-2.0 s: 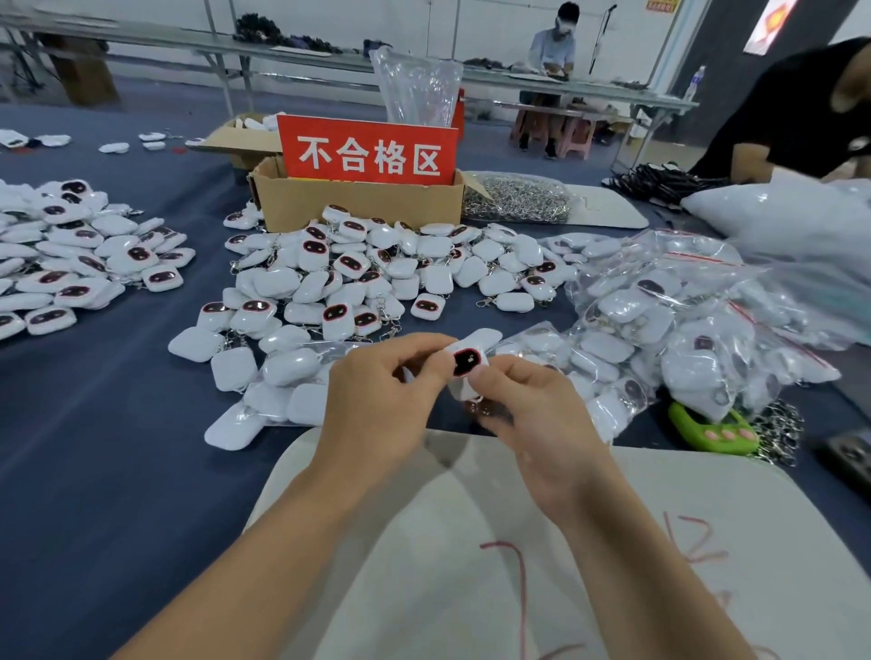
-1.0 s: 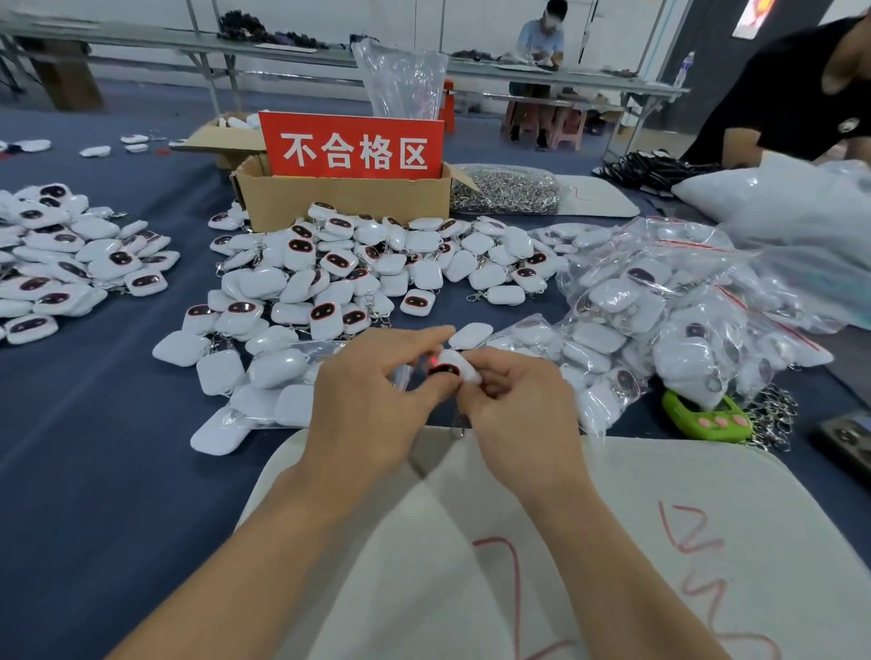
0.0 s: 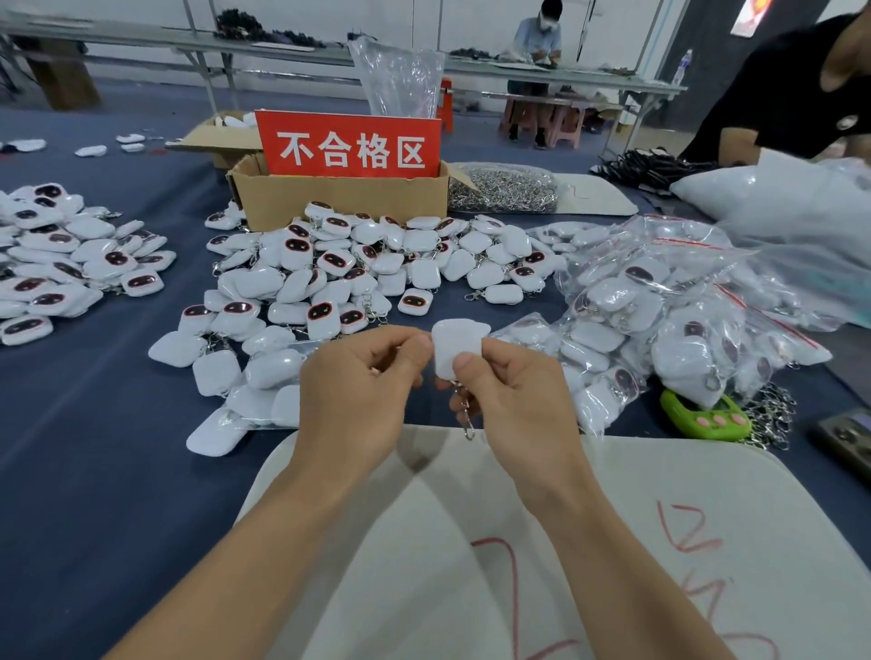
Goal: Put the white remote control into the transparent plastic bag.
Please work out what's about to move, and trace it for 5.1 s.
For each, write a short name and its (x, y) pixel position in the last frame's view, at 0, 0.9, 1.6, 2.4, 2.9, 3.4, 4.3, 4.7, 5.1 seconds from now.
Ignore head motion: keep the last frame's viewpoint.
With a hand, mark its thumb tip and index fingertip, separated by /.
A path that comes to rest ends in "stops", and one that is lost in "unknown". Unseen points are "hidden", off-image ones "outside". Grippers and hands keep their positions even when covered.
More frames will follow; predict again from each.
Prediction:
white remote control with keychain: (457, 350) (391, 335) hidden hidden hidden hidden hidden hidden hidden
white remote control with keychain: (468, 333) (468, 333) (441, 367) (455, 370) (447, 369) (460, 363) (462, 359) hidden hidden
transparent zip bag of remotes: (279, 385) (261, 376) (263, 381) (286, 388) (286, 388) (286, 388) (283, 387) (269, 380) (267, 379)
left hand: (421, 338)/(437, 347) (370, 353)/(400, 293) (406, 375)/(422, 354) (442, 361)/(465, 334) (436, 359)/(453, 347) (435, 369)/(440, 348) (402, 372)/(402, 308) (382, 337)/(402, 264) (398, 362)/(420, 337)
right hand: (459, 355)/(448, 383) (390, 351)/(381, 374) (450, 370)/(429, 376) (454, 378)/(434, 373) (433, 398)/(423, 370) (468, 369)/(469, 337) (475, 368)/(458, 375) (389, 368)/(387, 396) (457, 308)/(428, 296)

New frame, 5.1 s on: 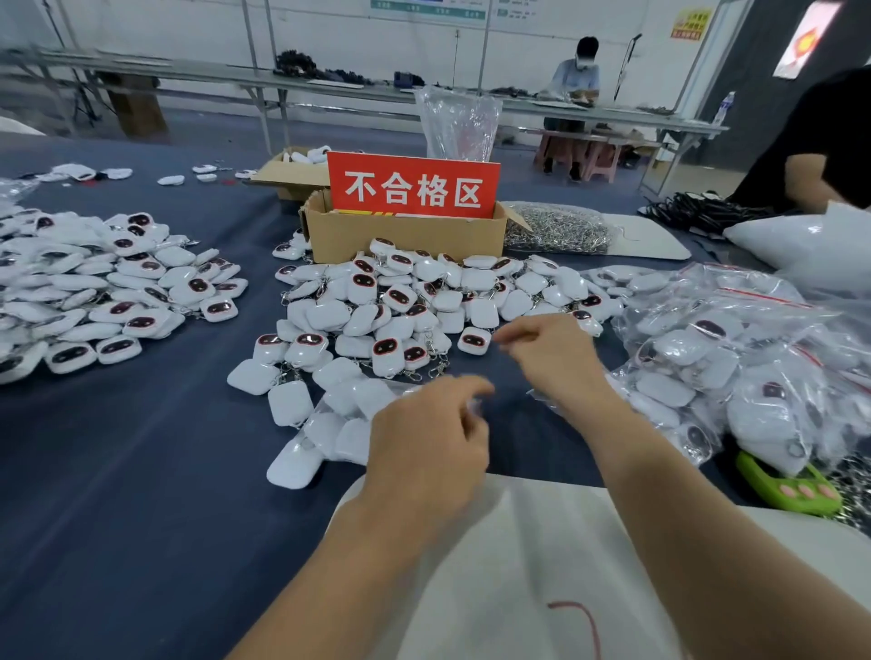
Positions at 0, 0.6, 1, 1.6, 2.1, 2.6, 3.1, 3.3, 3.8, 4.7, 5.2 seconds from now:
white remote control with keychain: (474, 340) (508, 437) (546, 438) (551, 427) (529, 422) (540, 414) (557, 413) (558, 414) (538, 415) (505, 424) hidden
transparent zip bag of remotes: (354, 419) (367, 424) (386, 429) (386, 429) (386, 429) (386, 429) (386, 429) (386, 429) (386, 429) (355, 414) (479, 405)
left hand: (470, 406)/(491, 382) (480, 426)/(485, 420) (541, 440)/(534, 434) (537, 422)/(546, 429) (527, 412)/(545, 402) (527, 402)/(542, 392) (541, 426)/(544, 392) (540, 433)/(546, 366) (502, 393)/(542, 389) (449, 394)/(467, 343) (448, 327)/(479, 278)
right hand: (520, 351)/(492, 338) (499, 439)/(510, 444) (537, 404)/(541, 428) (551, 418)/(540, 407) (532, 430)/(523, 412) (526, 428)/(522, 418) (569, 418)/(558, 392) (569, 417)/(559, 393) (535, 432)/(525, 383) (508, 411)/(514, 433) (529, 417)/(490, 341)

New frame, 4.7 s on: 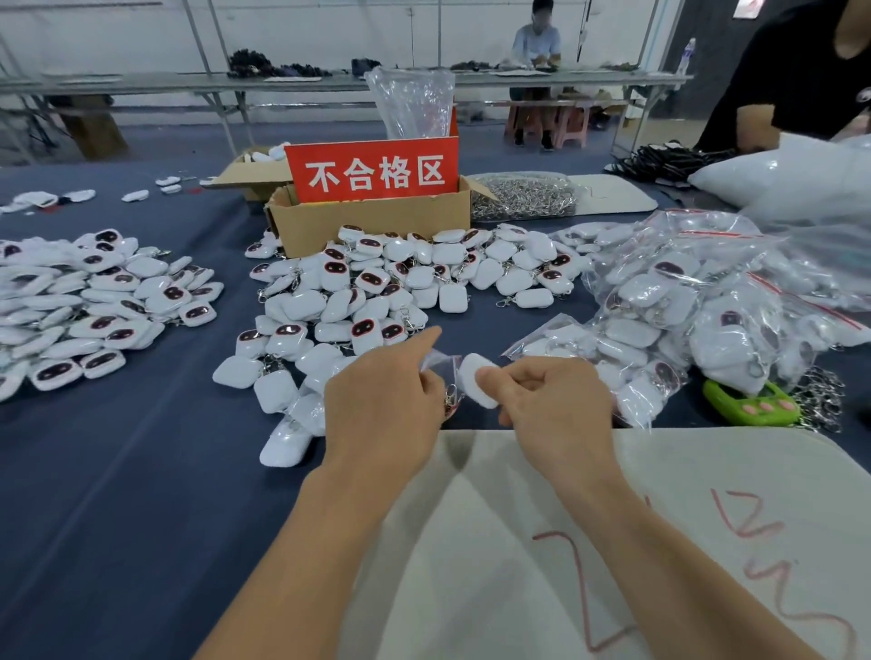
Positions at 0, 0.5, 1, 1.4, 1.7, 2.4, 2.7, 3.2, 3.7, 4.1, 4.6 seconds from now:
transparent zip bag of remotes: (333, 388) (438, 357) (523, 365) (530, 364) (536, 373) (532, 382) (534, 387) (530, 390) (528, 387) (527, 382) (537, 371)
left hand: (424, 361)/(435, 311) (406, 291)/(428, 241) (475, 333)/(468, 284) (457, 311)/(459, 301) (459, 318)/(471, 308) (513, 350)/(508, 311) (521, 353)/(518, 321) (523, 353)/(515, 344) (508, 352)/(505, 346) (484, 336)/(479, 332) (471, 321)/(482, 330)
right hand: (480, 368)/(488, 389) (500, 371)/(454, 303) (531, 324)/(554, 319) (567, 308)/(574, 320) (580, 316)/(592, 333) (534, 340)/(530, 351) (526, 344)/(525, 354) (520, 346)/(524, 353) (529, 344)/(529, 363) (569, 317)/(551, 333) (560, 331)/(541, 337)

